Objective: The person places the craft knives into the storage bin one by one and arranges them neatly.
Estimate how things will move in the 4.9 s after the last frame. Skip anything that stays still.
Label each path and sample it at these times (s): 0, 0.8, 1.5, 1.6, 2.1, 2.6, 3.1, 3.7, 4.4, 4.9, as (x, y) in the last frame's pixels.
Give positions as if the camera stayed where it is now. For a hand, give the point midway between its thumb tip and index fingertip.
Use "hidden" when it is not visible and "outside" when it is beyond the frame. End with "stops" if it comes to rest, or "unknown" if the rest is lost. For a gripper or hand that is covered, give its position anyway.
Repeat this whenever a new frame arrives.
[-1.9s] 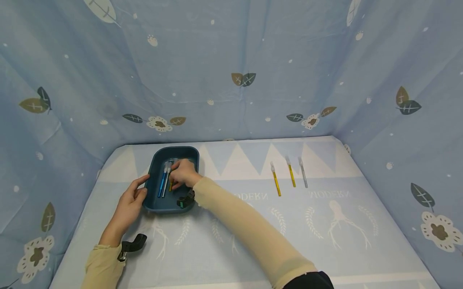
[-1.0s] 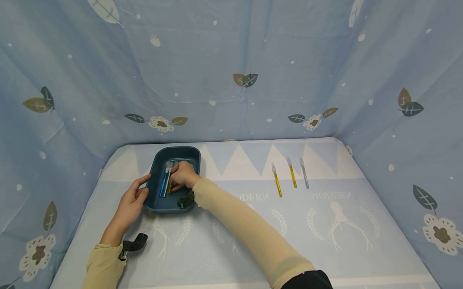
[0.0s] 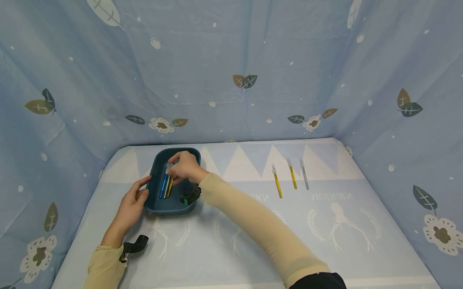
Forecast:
right hand: (165, 169) (171, 160) (201, 156) (207, 156) (232, 160) (256, 164) (268, 169) (273, 175) (273, 180) (274, 180)

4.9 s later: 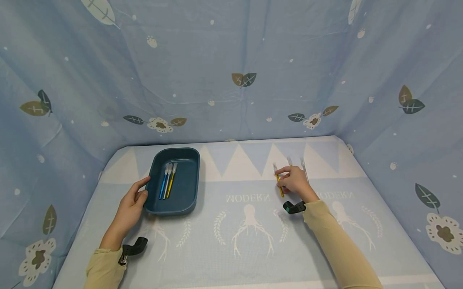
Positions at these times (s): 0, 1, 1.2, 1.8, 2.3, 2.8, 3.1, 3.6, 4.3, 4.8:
gold craft knife: (279, 181) (267, 173) (263, 172) (254, 173) (239, 172) (221, 174) (210, 172) (199, 167) (189, 166) (183, 168)
right hand: (274, 179) (263, 168) (259, 166) (249, 167) (235, 167) (218, 167) (206, 166) (195, 161) (182, 160) (177, 163)

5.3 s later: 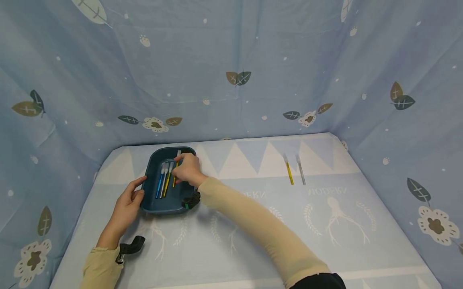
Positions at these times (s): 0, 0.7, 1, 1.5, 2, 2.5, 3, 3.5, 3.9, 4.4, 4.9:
gold craft knife: (176, 171) (171, 179) (170, 182) (170, 184) (170, 184) (171, 179) stops
right hand: (172, 167) (169, 172) (169, 174) (169, 176) (168, 172) (164, 167) (164, 159) (179, 153) (196, 142) (224, 139) (259, 140)

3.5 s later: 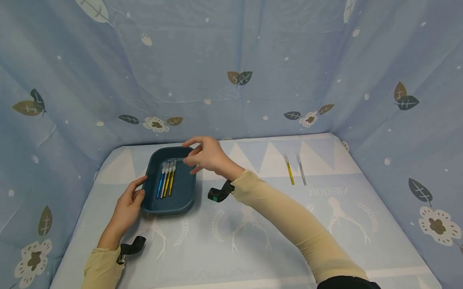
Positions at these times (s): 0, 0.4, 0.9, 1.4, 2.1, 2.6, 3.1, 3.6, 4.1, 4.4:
right hand: (181, 154) (198, 143) (226, 140) (261, 141) (281, 156) (285, 165) (286, 168) (286, 171) (287, 170) (284, 166)

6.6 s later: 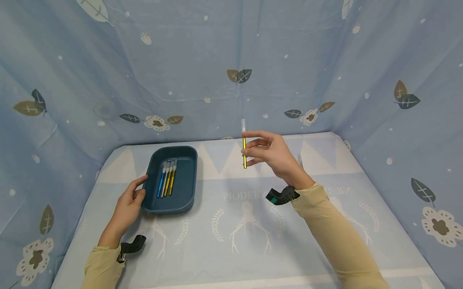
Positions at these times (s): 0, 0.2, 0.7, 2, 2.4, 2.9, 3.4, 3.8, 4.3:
gold craft knife: (245, 147) (236, 145) (214, 148) (186, 162) (183, 165) (177, 170) (175, 174) (174, 181) (173, 183)
right hand: (241, 144) (232, 143) (209, 145) (179, 159) (177, 163) (171, 167) (172, 171) (175, 173) (172, 178)

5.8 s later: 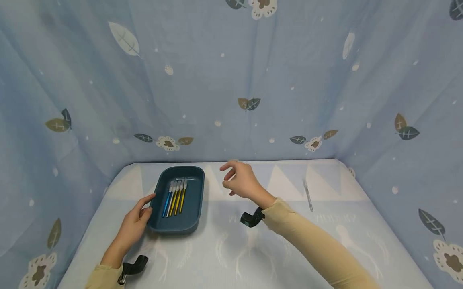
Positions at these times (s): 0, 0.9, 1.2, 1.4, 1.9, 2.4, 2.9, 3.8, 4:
silver craft knife: (308, 195) (308, 195) (308, 195) (308, 195) (308, 195) (310, 196) (305, 196) (280, 191) (275, 189)
right hand: (219, 177) (287, 179) (295, 182) (299, 183) (306, 197) (307, 200) (301, 197) (275, 191) (270, 189)

